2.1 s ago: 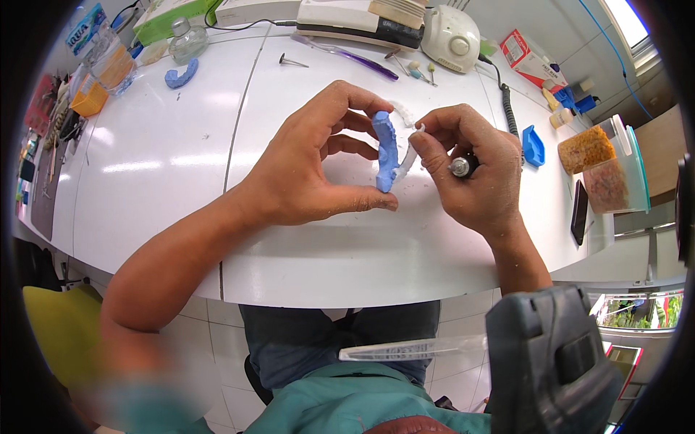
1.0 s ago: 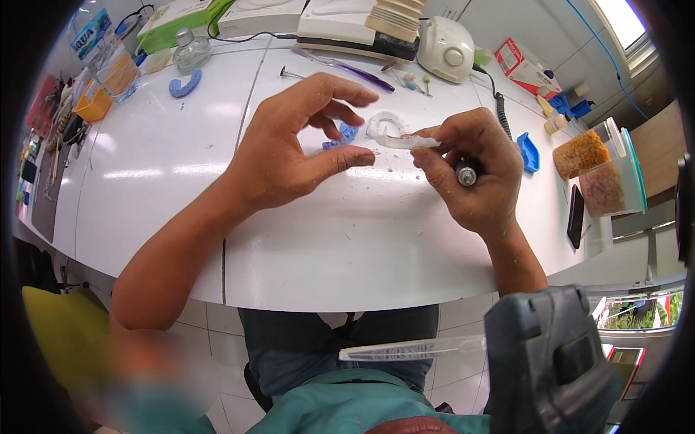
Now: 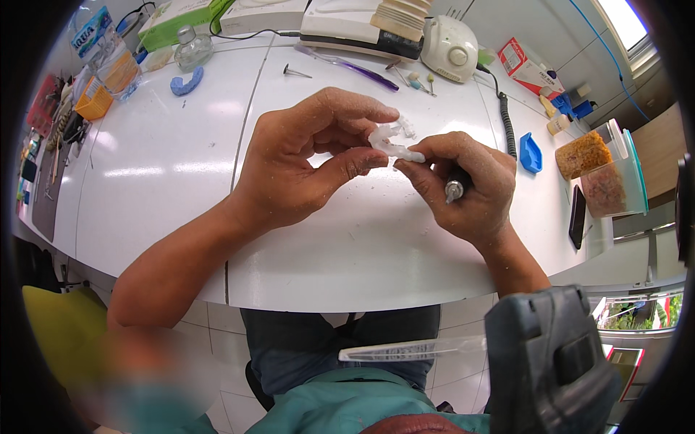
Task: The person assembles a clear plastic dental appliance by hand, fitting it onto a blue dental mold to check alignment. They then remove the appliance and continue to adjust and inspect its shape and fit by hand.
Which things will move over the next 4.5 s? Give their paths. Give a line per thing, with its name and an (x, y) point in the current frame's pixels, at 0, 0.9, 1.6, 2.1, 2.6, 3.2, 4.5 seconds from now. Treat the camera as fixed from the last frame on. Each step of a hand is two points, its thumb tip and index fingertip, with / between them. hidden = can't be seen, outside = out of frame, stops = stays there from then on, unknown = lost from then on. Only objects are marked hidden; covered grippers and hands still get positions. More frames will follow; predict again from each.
clear plastic dental appliance: (384, 144) (404, 167) stops
dental rotary handpiece: (456, 187) (443, 172) stops
left hand: (376, 162)/(387, 118) (389, 183)/(410, 150) (374, 164)/(386, 146) (377, 168)/(390, 152) (382, 172)/(391, 153) (386, 175)/(393, 155) (391, 178)/(396, 153)
right hand: (403, 164)/(418, 152) (382, 216)/(435, 176) (391, 221)/(439, 178) (384, 215)/(433, 179) (383, 213)/(432, 181) (385, 212)/(431, 180) (387, 204)/(428, 178)

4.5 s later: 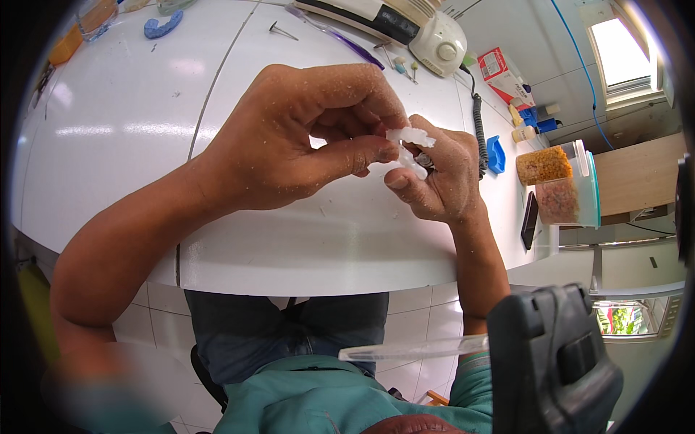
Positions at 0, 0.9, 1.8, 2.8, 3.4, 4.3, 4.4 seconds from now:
clear plastic dental appliance: (400, 144) (400, 146) (400, 146) (404, 152) (405, 158) stops
left hand: (382, 154)/(393, 128) (376, 151)/(391, 132) (385, 157)/(395, 131) (384, 158)/(396, 135) (383, 160)/(395, 141) stops
right hand: (367, 181)/(406, 161) (368, 183)/(406, 161) (367, 186)/(409, 163) (362, 196)/(415, 163) (360, 202)/(411, 165) stops

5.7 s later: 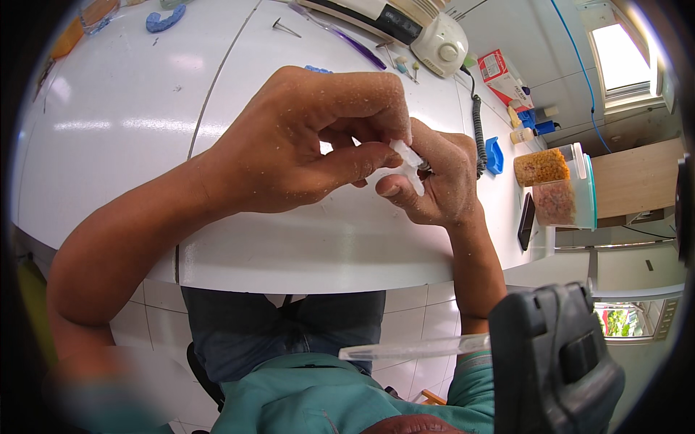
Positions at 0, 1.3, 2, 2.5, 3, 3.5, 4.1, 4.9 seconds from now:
clear plastic dental appliance: (406, 161) (406, 164) (404, 163) (403, 151) (400, 132) (398, 139) (403, 144) (408, 140)
dental rotary handpiece: (424, 167) (423, 168) (421, 173) (428, 162) (479, 150) (450, 162) (443, 163) (439, 145)
left hand: (375, 151)/(394, 144) (369, 154)/(390, 148) (377, 160)/(396, 150) (374, 155)/(393, 139) (377, 135)/(391, 119) (375, 137)/(397, 126) (376, 145)/(399, 133) (383, 144)/(388, 126)
right hand: (358, 195)/(403, 165) (355, 200)/(401, 172) (356, 199)/(402, 171) (358, 196)/(411, 168) (423, 157)/(427, 127) (404, 155)/(402, 142) (407, 151)/(411, 146) (370, 202)/(424, 149)

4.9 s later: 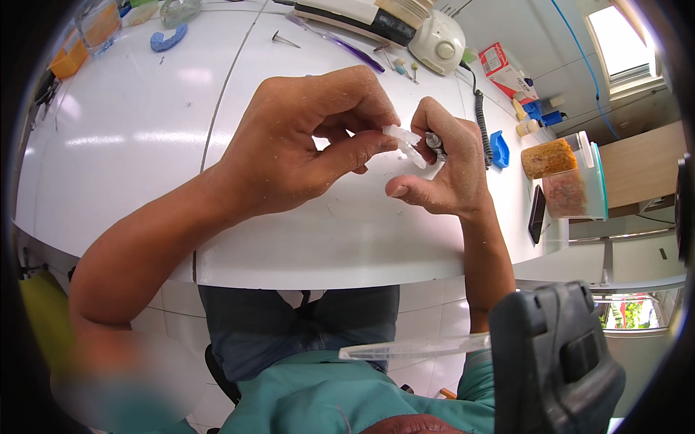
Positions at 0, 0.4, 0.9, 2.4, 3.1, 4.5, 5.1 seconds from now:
dental rotary handpiece: (434, 142) (427, 150) (423, 150) stops
right hand: (371, 201)/(422, 147) (360, 180)/(413, 153) (359, 175)/(412, 157) (358, 176)/(408, 160) (357, 178)/(410, 161) stops

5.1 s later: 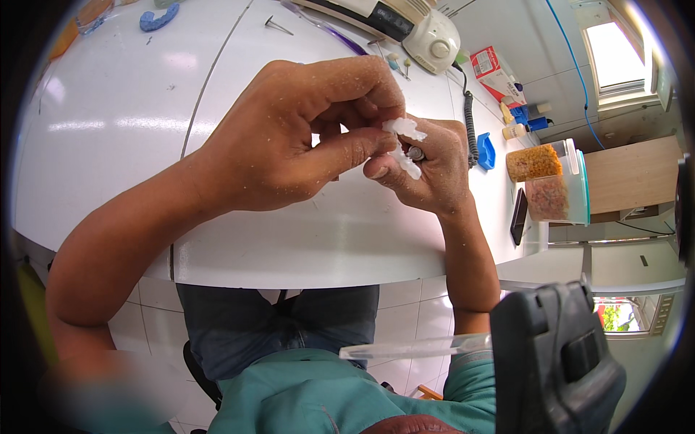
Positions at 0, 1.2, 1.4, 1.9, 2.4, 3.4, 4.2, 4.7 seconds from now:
clear plastic dental appliance: (396, 136) (395, 132) (392, 128) (392, 137) (402, 142) (399, 135) (411, 146) (417, 148)
dental rotary handpiece: (415, 153) (421, 152) (477, 143) (444, 158) (446, 157) (471, 143) (425, 143) (426, 145)
left hand: (378, 142)/(383, 126) (375, 136)/(383, 118) (373, 127)/(384, 111) (363, 138)/(385, 124) (372, 143)/(392, 129) (370, 125)/(387, 114) (387, 150)/(393, 127) (394, 157)/(397, 138)
right hand: (346, 178)/(400, 161) (350, 190)/(404, 156) (422, 154)/(435, 134) (403, 154)/(395, 142) (400, 153)/(397, 140) (429, 115)/(427, 126) (353, 174)/(413, 145) (360, 181)/(415, 148)

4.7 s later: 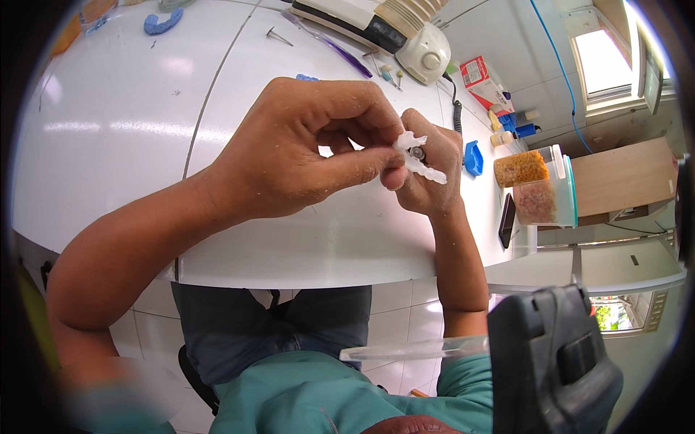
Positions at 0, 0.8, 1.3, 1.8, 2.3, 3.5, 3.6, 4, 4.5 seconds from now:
clear plastic dental appliance: (409, 156) (409, 157) (409, 157) (408, 156) (408, 147) (344, 65) (344, 64) (361, 92) (386, 135)
dental rotary handpiece: (417, 153) (416, 153) (417, 154) (417, 153) (423, 147) (412, 173) (411, 173) (418, 165) (427, 173)
left hand: (389, 164)/(392, 147) (392, 164)/(389, 148) (391, 164)/(388, 147) (389, 162)/(386, 149) (375, 141)/(392, 131) (329, 77)/(334, 61) (330, 76)/(334, 60) (337, 98)/(343, 81) (357, 136)/(365, 118)
right hand: (357, 186)/(407, 156) (362, 190)/(405, 156) (361, 187)/(403, 156) (362, 187)/(401, 153) (357, 171)/(408, 145) (364, 169)/(402, 173) (363, 170)/(401, 174) (362, 165)/(404, 165) (376, 145)/(392, 129)

